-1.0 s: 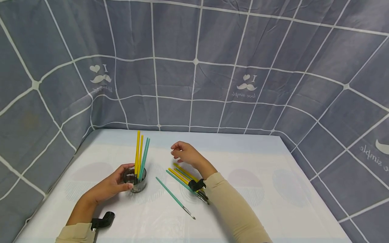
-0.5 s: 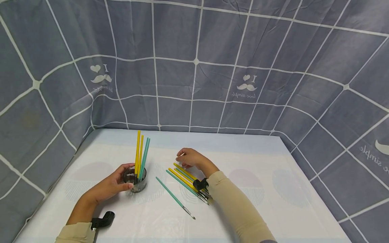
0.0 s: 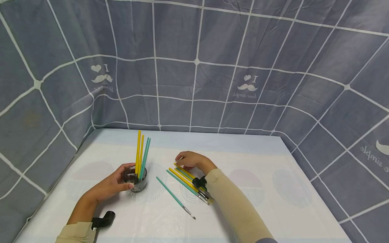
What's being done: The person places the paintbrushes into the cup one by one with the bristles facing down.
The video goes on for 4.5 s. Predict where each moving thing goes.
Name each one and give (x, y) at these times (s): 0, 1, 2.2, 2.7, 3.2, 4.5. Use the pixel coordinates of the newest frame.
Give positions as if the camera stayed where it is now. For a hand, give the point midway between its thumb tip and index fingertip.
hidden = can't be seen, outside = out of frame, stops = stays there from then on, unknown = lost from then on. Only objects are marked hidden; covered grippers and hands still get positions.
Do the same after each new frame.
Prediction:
medium yellow paintbrush: (191, 177) (191, 176) (182, 162) (171, 156) (163, 151) (148, 158)
right hand: (173, 164) (175, 164) (172, 137) (170, 130) (168, 125) (151, 137)

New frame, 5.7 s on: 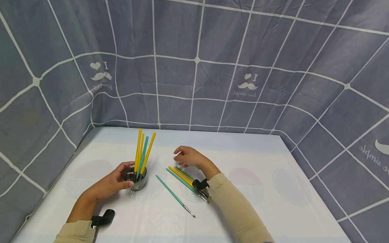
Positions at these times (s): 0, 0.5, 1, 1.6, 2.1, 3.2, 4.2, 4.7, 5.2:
thin teal paintbrush: (193, 180) (193, 180) (193, 180) (193, 180) (193, 179) (193, 169) (168, 157) (157, 153) (149, 159)
right hand: (171, 157) (176, 166) (176, 170) (177, 171) (177, 171) (179, 150) (168, 131) (166, 126) (155, 138)

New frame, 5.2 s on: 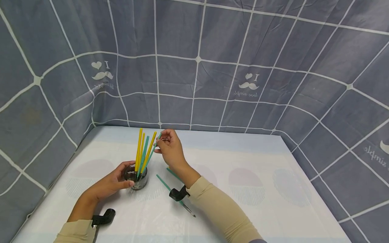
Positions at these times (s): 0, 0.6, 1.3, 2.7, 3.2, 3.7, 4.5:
thin yellow paintbrush: (192, 180) (192, 180) (192, 180) (193, 181) (193, 176) (191, 173) (174, 162)
right hand: (156, 137) (157, 142) (174, 161) (176, 170) (178, 164) (175, 156) (172, 139)

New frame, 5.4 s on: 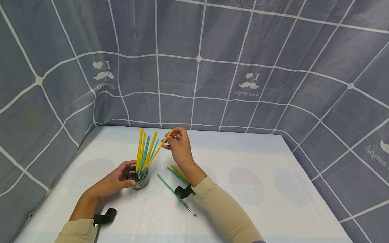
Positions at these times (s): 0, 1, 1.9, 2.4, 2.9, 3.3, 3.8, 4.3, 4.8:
thin yellow paintbrush: (156, 153) (151, 161) stops
right hand: (166, 134) (160, 143) (171, 160) (170, 164) (170, 169) (170, 168) (171, 161) (172, 153) (172, 146)

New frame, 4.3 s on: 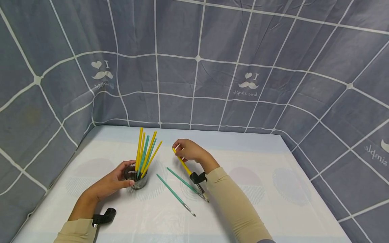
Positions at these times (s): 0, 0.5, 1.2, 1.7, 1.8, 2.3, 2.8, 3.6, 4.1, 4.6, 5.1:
wide yellow paintbrush: (189, 173) (186, 170) (175, 164) (171, 156) (170, 153) (161, 149) (155, 155) (151, 162) stops
right hand: (172, 152) (172, 145) (175, 137) (177, 130) (178, 128) (175, 127) (165, 135) (159, 146) (161, 156) (166, 168) (167, 171)

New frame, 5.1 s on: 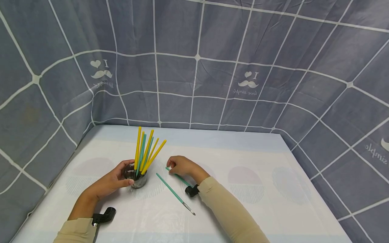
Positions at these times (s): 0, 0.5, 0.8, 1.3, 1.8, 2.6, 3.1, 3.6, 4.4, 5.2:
long teal paintbrush: (185, 182) (185, 182) (186, 181) (189, 177) (187, 171) (180, 158) (173, 150) (161, 150) (151, 163) (151, 165)
right hand: (166, 170) (167, 170) (168, 167) (173, 155) (175, 147) (183, 131) (184, 127) (176, 130) (160, 147) (164, 151)

